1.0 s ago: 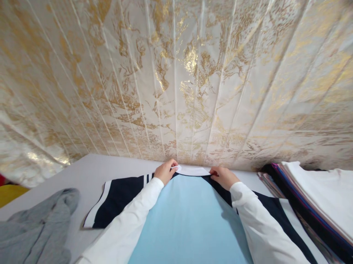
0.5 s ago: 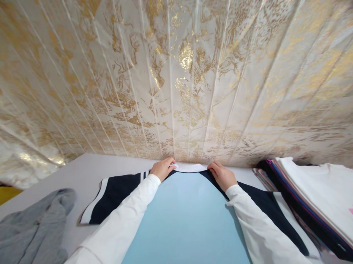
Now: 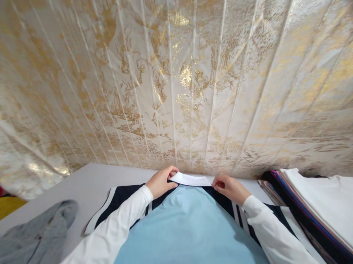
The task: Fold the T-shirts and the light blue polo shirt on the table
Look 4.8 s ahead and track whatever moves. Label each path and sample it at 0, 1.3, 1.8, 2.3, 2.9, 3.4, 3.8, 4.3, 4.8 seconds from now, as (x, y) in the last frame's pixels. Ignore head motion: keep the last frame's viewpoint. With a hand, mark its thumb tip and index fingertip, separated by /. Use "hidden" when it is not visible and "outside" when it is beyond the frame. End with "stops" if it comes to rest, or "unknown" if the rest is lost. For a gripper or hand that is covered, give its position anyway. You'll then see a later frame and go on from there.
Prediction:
light blue polo shirt with navy sleeves: (189, 226) outside outside outside outside outside outside outside outside
left hand: (175, 188)/(178, 177) outside unknown

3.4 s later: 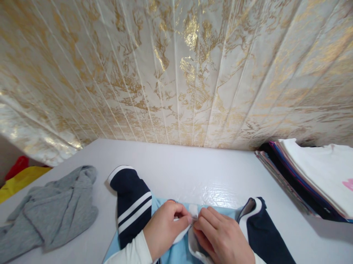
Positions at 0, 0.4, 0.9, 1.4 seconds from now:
left hand: (191, 218)/(191, 225) (188, 207)/(191, 226) (188, 223)/(193, 228) (186, 226)/(191, 234)

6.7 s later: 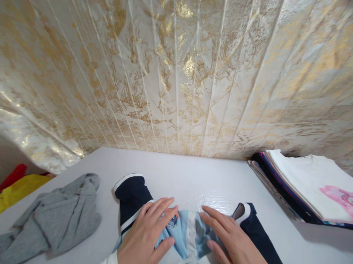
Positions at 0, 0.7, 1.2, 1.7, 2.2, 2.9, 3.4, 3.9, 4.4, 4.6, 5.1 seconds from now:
light blue polo shirt with navy sleeves: (190, 236) (189, 234) (189, 233) (191, 228) (186, 193) (189, 193) (187, 195) (187, 195) (189, 197) (189, 196) (186, 195)

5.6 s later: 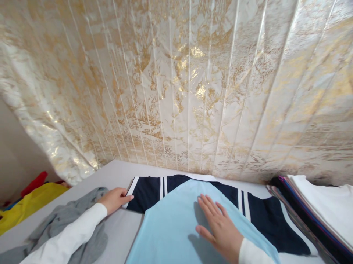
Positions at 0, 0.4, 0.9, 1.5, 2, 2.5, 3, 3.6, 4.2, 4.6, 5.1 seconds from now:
left hand: (135, 195)/(123, 201) (132, 194)/(129, 196) (131, 199)/(138, 181) (160, 195)/(151, 181) (185, 172)/(181, 171) (185, 173)/(183, 173) (185, 177)/(184, 175) (181, 173)/(178, 175) (207, 176)/(209, 174) (216, 180)/(214, 177) (218, 178)/(215, 176)
right hand: (197, 226)/(199, 201) (151, 209)/(156, 191) (162, 198)/(165, 182) (179, 183)/(179, 172) (205, 180)/(198, 174) (207, 174)/(206, 175) (188, 170)/(190, 169) (191, 169)/(190, 169) (231, 186)/(229, 187) (239, 191)/(240, 193) (263, 200)/(267, 204)

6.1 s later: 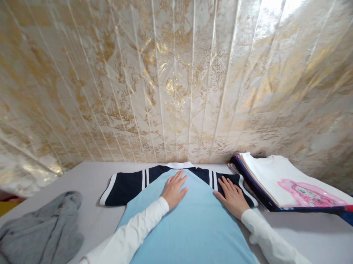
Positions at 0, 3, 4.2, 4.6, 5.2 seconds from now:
light blue polo shirt with navy sleeves: (185, 218) (185, 218) (179, 203) (172, 205) (171, 205)
left hand: (186, 191)/(187, 179) (141, 248)/(144, 252) (164, 168)/(161, 166) (166, 167)/(165, 166) (166, 169)/(164, 169)
right hand: (215, 193)/(219, 181) (219, 221)/(213, 222) (189, 167)/(188, 163) (171, 170)/(170, 166) (171, 163)/(169, 162)

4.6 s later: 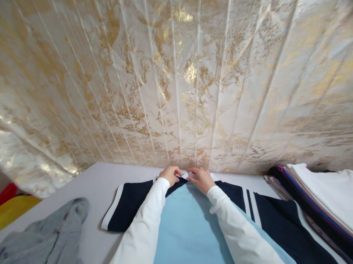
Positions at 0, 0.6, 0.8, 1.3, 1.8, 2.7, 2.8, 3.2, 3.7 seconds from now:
light blue polo shirt with navy sleeves: (190, 224) (190, 224) (190, 226) (191, 225) (199, 225) (201, 224) (201, 225) (201, 227) (203, 230)
left hand: (183, 174)/(180, 172) (182, 176)/(180, 176) (180, 176)/(178, 177) (183, 174)/(181, 173) (193, 170)/(192, 165) (212, 169)/(209, 169) (213, 170)/(209, 169) (214, 173)/(210, 170) (216, 175)/(213, 172)
right hand: (188, 178)/(187, 172) (189, 169)/(187, 167) (190, 168)/(188, 167) (193, 170)/(190, 166) (221, 182)/(223, 184) (241, 188)/(238, 187) (238, 187)/(239, 188) (244, 188)/(241, 188) (244, 184)/(245, 186)

